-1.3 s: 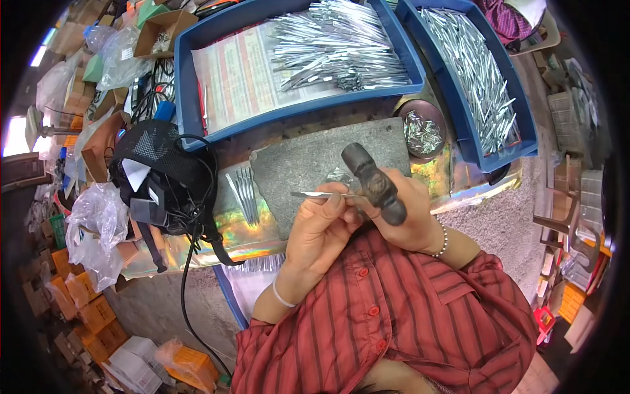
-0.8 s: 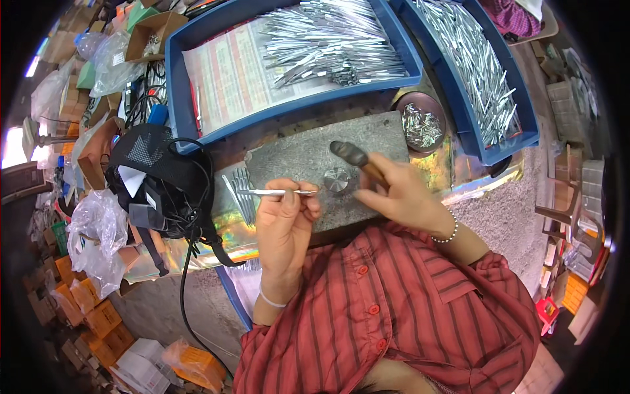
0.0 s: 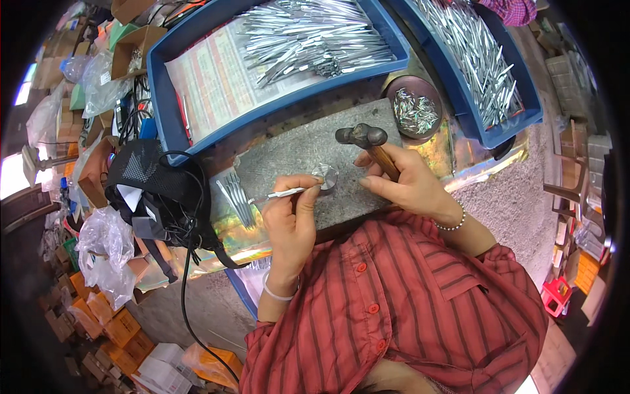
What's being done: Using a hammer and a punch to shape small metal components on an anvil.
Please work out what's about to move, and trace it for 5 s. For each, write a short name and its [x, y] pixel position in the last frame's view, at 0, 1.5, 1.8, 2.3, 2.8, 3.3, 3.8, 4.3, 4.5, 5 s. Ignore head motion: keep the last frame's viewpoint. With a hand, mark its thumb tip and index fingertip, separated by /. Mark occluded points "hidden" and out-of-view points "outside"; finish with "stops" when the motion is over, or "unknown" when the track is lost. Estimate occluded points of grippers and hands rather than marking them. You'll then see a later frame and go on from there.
ball-peen hammer with wooden handle: [373, 148] [323, 220] [386, 193] [369, 210] [370, 204] [445, 171] [379, 147] stops
slim silver compass leg: [285, 193] hidden [330, 188] [333, 184] [336, 178] [320, 182] [248, 183] [265, 174] [279, 179] [351, 190]
silver compass leg with screw: [451, 150] [451, 150] [451, 150] [451, 150] [451, 150] hidden hidden hidden [461, 162] [385, 204]
left hand: [315, 189]/[314, 183] [333, 201]/[335, 191] [323, 191]/[328, 186] [321, 190]/[331, 183] [326, 185]/[332, 181] [322, 189]/[324, 180] [273, 191]/[277, 171] [288, 178]/[295, 165] [303, 190]/[304, 173] [347, 208]/[351, 186]
right hand: [367, 182]/[363, 164] [339, 229]/[331, 211] [406, 235]/[395, 184] [408, 241]/[379, 199] [414, 246]/[396, 203] [436, 228]/[424, 165] [429, 161]/[428, 133] [457, 154]/[460, 133] [465, 164]/[466, 152] [389, 194]/[382, 189]

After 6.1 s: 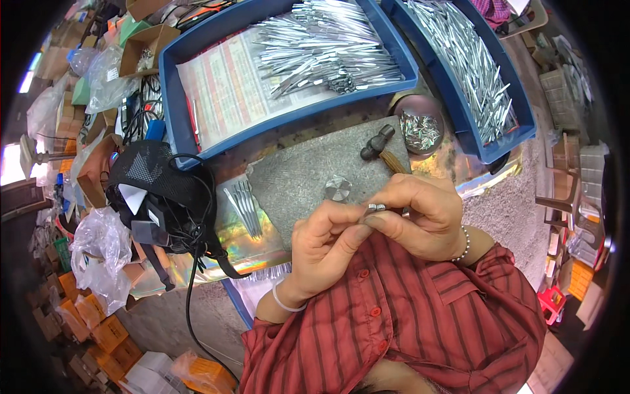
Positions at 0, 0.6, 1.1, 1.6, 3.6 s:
slim silver compass leg: [372, 207] [360, 218] [369, 202] [400, 215] [326, 213]
silver compass leg with screw: [380, 208] [366, 226] [377, 207] [405, 217] [452, 163]
left hand: [363, 227]/[363, 216] [366, 210]/[360, 214] [379, 186]/[375, 195] [419, 198]/[407, 208] [326, 233]/[320, 223]
right hand: [372, 218]/[376, 205] [361, 185]/[372, 187] [364, 155]/[372, 162] [412, 164]/[412, 170] [323, 201]/[327, 197]

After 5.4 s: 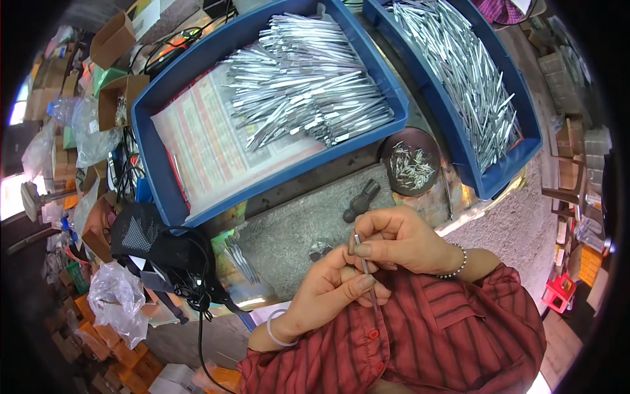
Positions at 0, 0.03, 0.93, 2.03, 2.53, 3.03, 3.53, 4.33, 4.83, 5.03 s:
ball-peen hammer with wooden handle: [362, 203] [362, 203] [362, 203] [362, 203] [362, 203] [362, 203] [377, 208] [370, 224] [368, 228] [365, 227]
slim silver compass leg: [365, 268] [367, 266] [374, 252] [360, 258] [341, 267] [227, 286] hidden hidden hidden hidden
left hand: [367, 276]/[372, 266] [369, 275]/[373, 264] [380, 267]/[376, 245] [371, 272]/[362, 254] [342, 280]/[333, 261] [238, 287]/[231, 280] [243, 252]/[226, 248] [246, 189]/[240, 175] [248, 118]/[245, 114] [241, 115]/[239, 114]
right hand: [361, 249]/[358, 248] [362, 247]/[360, 246] [371, 228]/[363, 231] [356, 233]/[347, 239] [345, 240]/[333, 244] [370, 231]/[358, 214] [397, 228]/[390, 199] [382, 243]/[379, 226] [379, 244]/[375, 232] [378, 245]/[373, 232]

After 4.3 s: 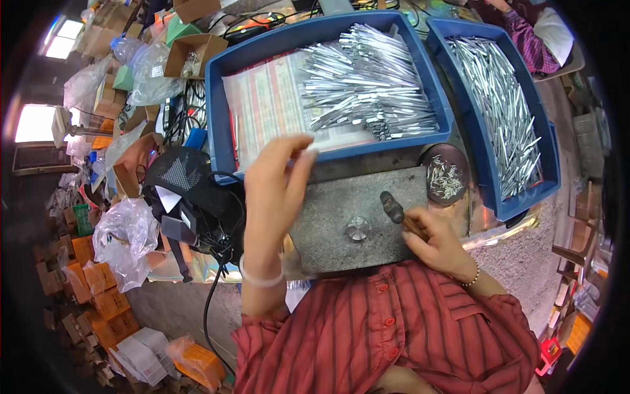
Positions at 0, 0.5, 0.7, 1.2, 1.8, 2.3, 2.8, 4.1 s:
ball-peen hammer with wooden handle: [402, 217] [400, 220] [398, 218] [450, 165] [444, 165] [449, 164] [473, 168] [400, 194]
slim silver compass leg: hidden hidden hidden [322, 203] [316, 231] [305, 229] [303, 230] [338, 230]
small steel pin: hidden hidden hidden hidden hidden hidden [453, 190] [373, 232]
left hand: [310, 154]/[307, 141] [313, 104]/[311, 100] [310, 99]/[307, 98] [310, 213]/[310, 209] [327, 232]/[327, 227] [328, 229]/[329, 223] [331, 230]/[332, 223] [343, 233]/[356, 227]
right hand: [409, 236]/[409, 220] [407, 236]/[405, 225] [405, 236]/[403, 225] [454, 179]/[457, 165] [449, 182]/[455, 178] [451, 179]/[459, 177] [458, 186]/[460, 183] [381, 228]/[382, 223]

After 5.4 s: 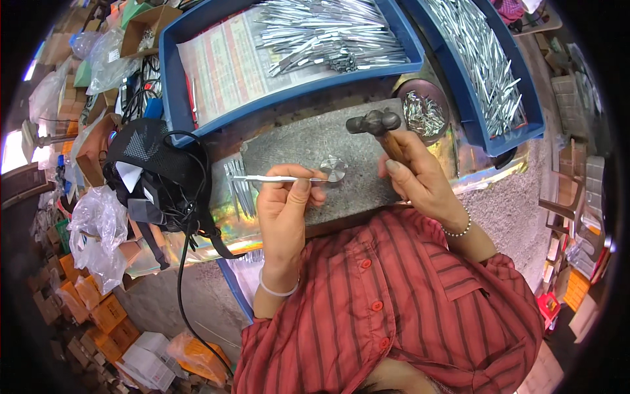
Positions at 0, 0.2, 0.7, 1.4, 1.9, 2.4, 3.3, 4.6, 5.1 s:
ball-peen hammer with wooden handle: [385, 137] [380, 143] [382, 145] [379, 146] [320, 204] [395, 194] [369, 216] [389, 144] [389, 144]
slim silver compass leg: [276, 178] [285, 179] [292, 182] [338, 201] [339, 189] [340, 177] [346, 176] [421, 194] [405, 202]
left hand: [304, 179]/[306, 174] [317, 178]/[317, 174] [321, 177]/[323, 175] [325, 189]/[336, 175] [334, 189]/[340, 186] [335, 180]/[337, 177] [330, 186]/[338, 178] unknown
right hand: [390, 164]/[383, 135] [384, 168]/[377, 145] [382, 170]/[375, 152] [382, 173]/[373, 153] [353, 220]/[345, 201] [427, 228]/[410, 182] [434, 258]/[423, 204] [402, 215]/[406, 203] [392, 218]/[397, 204]

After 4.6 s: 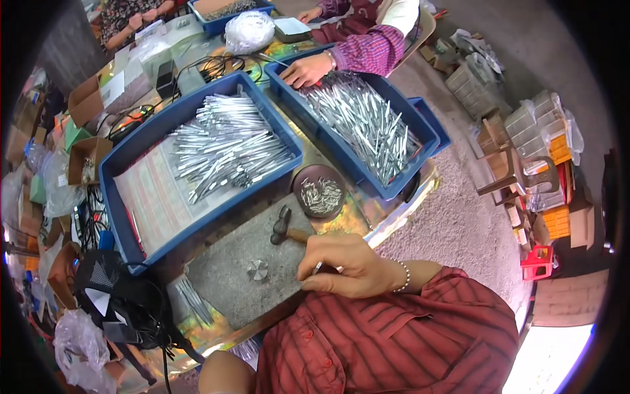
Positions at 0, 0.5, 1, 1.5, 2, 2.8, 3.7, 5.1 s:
slim silver compass leg: [317, 267] [310, 276] [322, 280] [254, 271] [250, 282] [269, 275] [273, 265] [277, 278]
silver compass leg with screw: [358, 209] [358, 209] [358, 209] [365, 212] [373, 215] [273, 273] [275, 263] [280, 276]
right hand: [309, 287]/[308, 277] [305, 292]/[304, 280] [319, 291]/[315, 279] [362, 208]/[362, 191] [373, 219]/[373, 211] [271, 283]/[269, 274] [273, 273]/[273, 264] [276, 278]/[278, 271]

